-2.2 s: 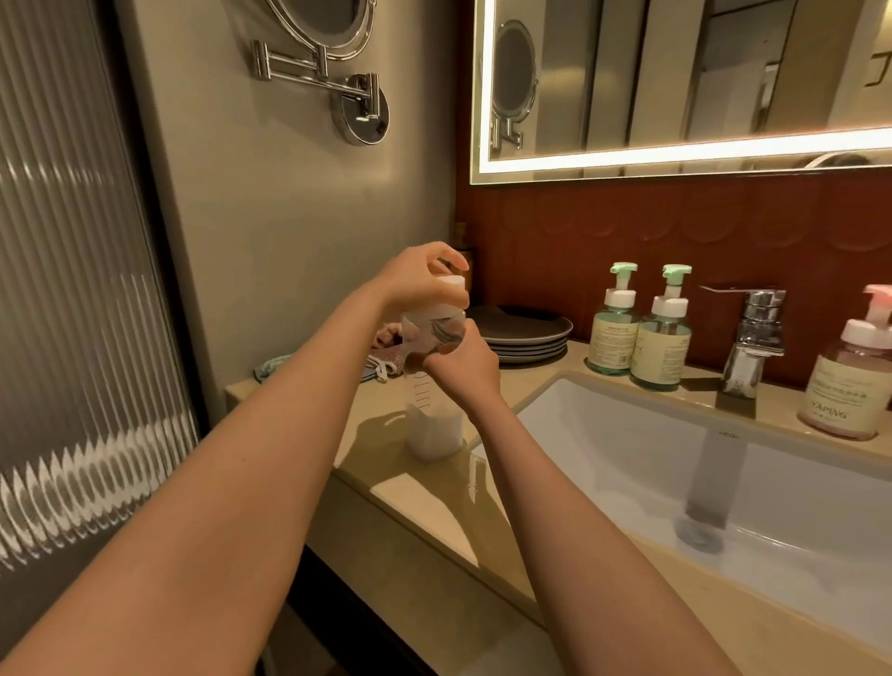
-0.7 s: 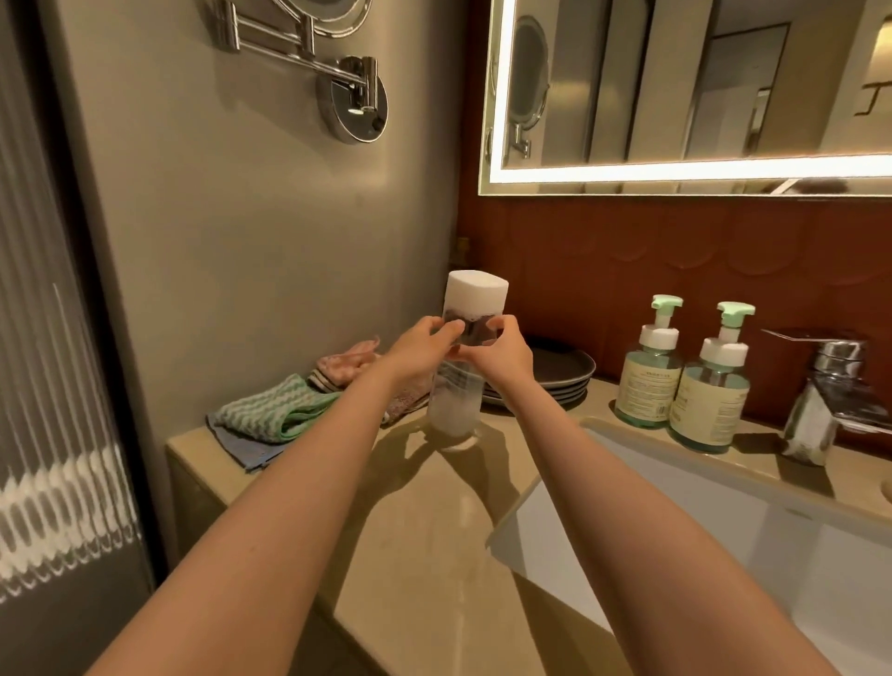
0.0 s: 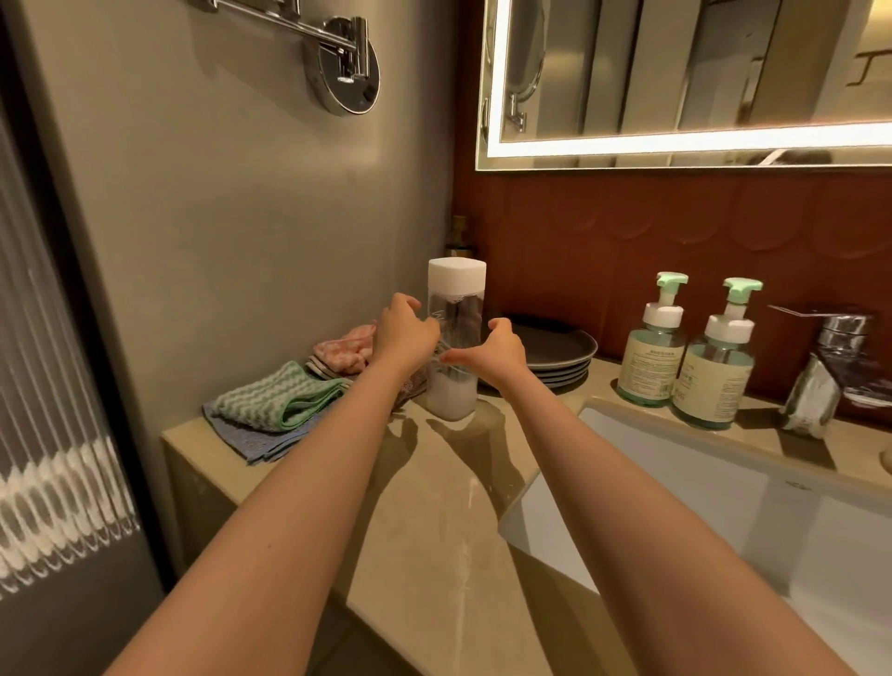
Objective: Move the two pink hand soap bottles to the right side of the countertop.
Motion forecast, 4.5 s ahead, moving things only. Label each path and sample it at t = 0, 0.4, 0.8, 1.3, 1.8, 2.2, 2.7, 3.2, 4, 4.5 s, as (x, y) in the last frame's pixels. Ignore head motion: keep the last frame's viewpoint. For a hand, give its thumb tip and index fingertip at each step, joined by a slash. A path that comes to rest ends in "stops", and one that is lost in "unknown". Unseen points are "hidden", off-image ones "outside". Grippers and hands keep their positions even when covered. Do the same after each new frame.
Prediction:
left hand: (429, 319)/(416, 303) (527, 321)/(526, 298) (723, 356)/(727, 335) outside outside outside outside outside unknown
right hand: (437, 352)/(487, 323) (528, 340)/(539, 333) (757, 366)/(751, 367) outside outside outside outside outside unknown

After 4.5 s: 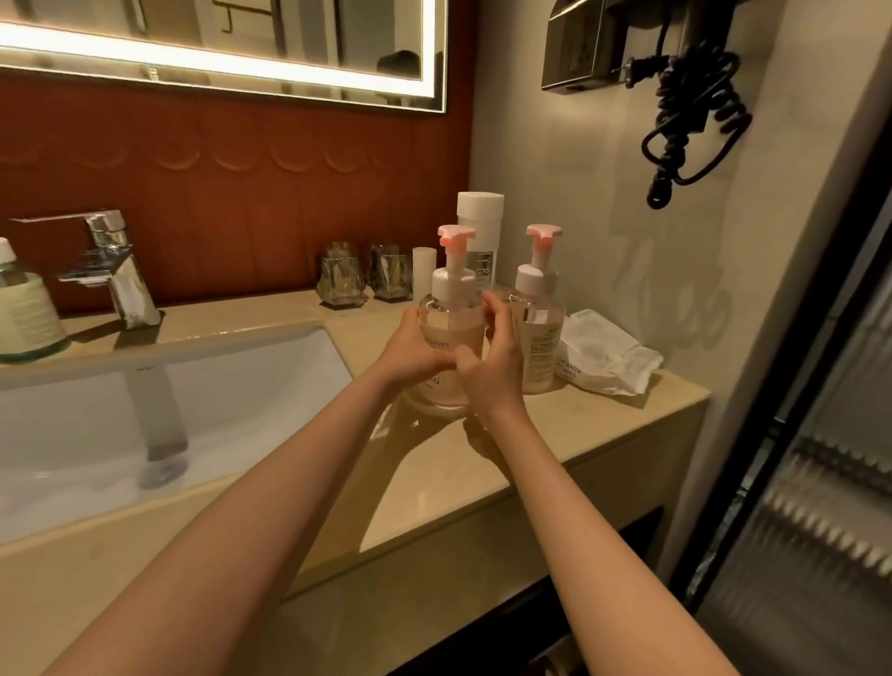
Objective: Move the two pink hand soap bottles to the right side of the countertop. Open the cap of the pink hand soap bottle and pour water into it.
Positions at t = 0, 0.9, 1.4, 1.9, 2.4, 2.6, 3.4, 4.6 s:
pink hand soap bottle: (450, 351) (429, 352) (431, 346) (433, 351) (432, 347) (431, 345) (439, 349) (461, 349)
pink pump head: (454, 265) (428, 257) (428, 259) (430, 257) (430, 256) (414, 219) (381, 213) (415, 338)
left hand: (477, 363)/(438, 308) (468, 276)/(414, 257) (409, 243)/(389, 236) (456, 265)/(410, 236) (453, 279)/(431, 250) (440, 233)/(417, 216) (396, 236)/(380, 204) (414, 277)/(435, 239)
right hand: (447, 340)/(474, 290) (405, 336)/(451, 306) (400, 333)/(454, 307) (397, 333)/(454, 309) (396, 333)/(459, 308) (396, 333)/(458, 306) (404, 339)/(457, 311) (427, 330)/(499, 293)

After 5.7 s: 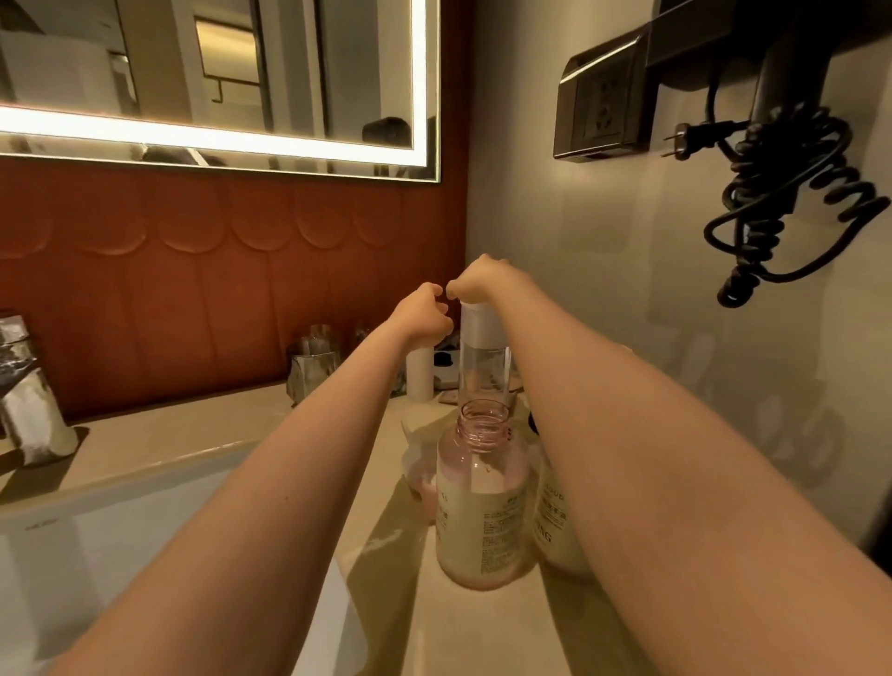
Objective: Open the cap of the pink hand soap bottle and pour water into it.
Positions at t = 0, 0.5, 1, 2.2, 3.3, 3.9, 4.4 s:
tall clear water bottle: (484, 355) (476, 332) (363, 363) (346, 664) (341, 627) (445, 603) (461, 565)
white bottle cap: (481, 297) (463, 255) (354, 222) (330, 509) (277, 552) (461, 485) (334, 416)
left hand: (443, 326)/(436, 287) (468, 330)/(431, 289) (419, 289)/(362, 267) (438, 655)/(383, 489) (274, 452)/(316, 351) (513, 438)/(438, 348) (396, 367)/(308, 332)
right hand: (455, 293)/(488, 261) (445, 268)/(471, 242) (305, 203)/(364, 194) (253, 648)/(342, 406) (242, 572)/(353, 439) (363, 528)/(461, 432) (386, 503)/(486, 422)

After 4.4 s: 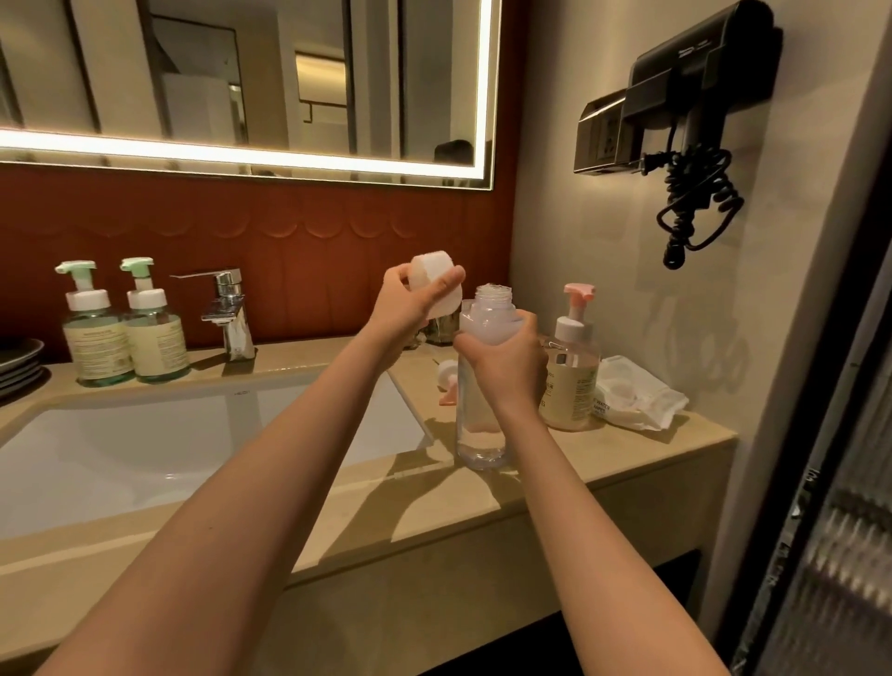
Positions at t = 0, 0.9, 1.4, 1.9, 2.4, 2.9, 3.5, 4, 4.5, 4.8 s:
pink hand soap bottle: (503, 378) (503, 378) (504, 373) (498, 343) (446, 404) (432, 420) (424, 424) stops
tall clear water bottle: (486, 382) (542, 381) (557, 380) (560, 382) (546, 398) (539, 398) (530, 387) (537, 366) (541, 352) (543, 347)
white bottle cap: (436, 282) (470, 433) stops
left hand: (461, 272)/(415, 266) (505, 414)/(471, 377) (533, 368)/(486, 328) (526, 329)/(483, 291) (484, 401)/(441, 341) (466, 419)/(428, 357) (450, 415)/(417, 364) (456, 410)/(415, 360) stops
right hand: (453, 334)/(503, 310) (508, 334)/(567, 305) (523, 336)/(575, 312) (520, 333)/(577, 312) (490, 370)/(534, 314) (479, 387)/(503, 322) (470, 392)/(485, 321) (468, 390)/(472, 319) (473, 378)/(468, 317) (484, 370)/(471, 319)

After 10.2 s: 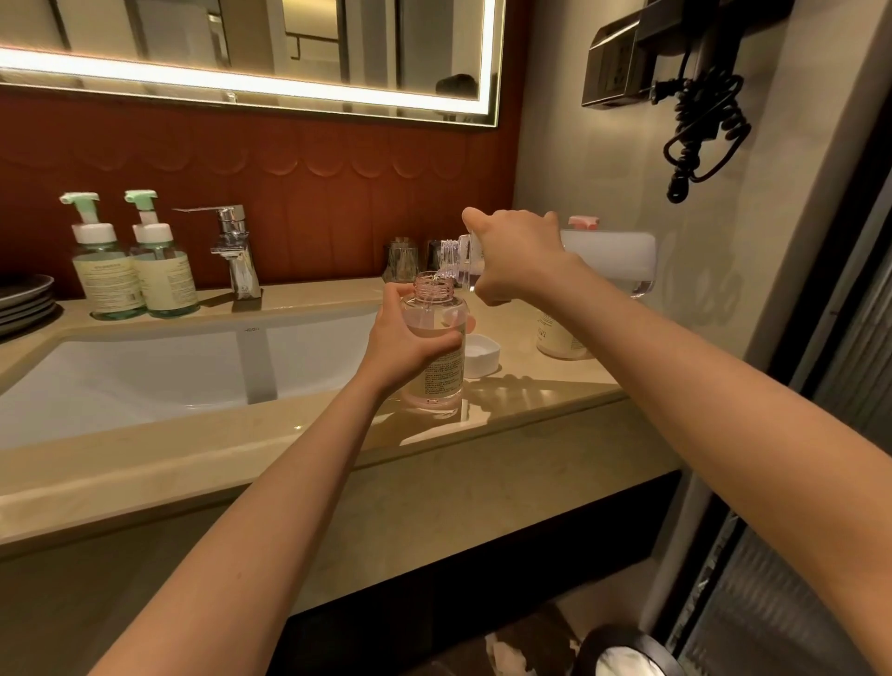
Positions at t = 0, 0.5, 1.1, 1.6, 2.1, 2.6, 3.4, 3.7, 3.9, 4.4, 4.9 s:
tall clear water bottle: (548, 262) (548, 261) (548, 259) (548, 257) (547, 266) (527, 304) (533, 307) (535, 306) (541, 306) (544, 306) (557, 300)
right hand: (486, 285)/(472, 235) (486, 284)/(470, 234) (485, 284)/(468, 230) (480, 283)/(467, 230) (486, 285)/(473, 236) (474, 313)/(481, 256) (501, 279)/(529, 242) (508, 270)/(547, 234) (512, 268)/(573, 226) (501, 274)/(602, 227) (499, 279)/(498, 235)

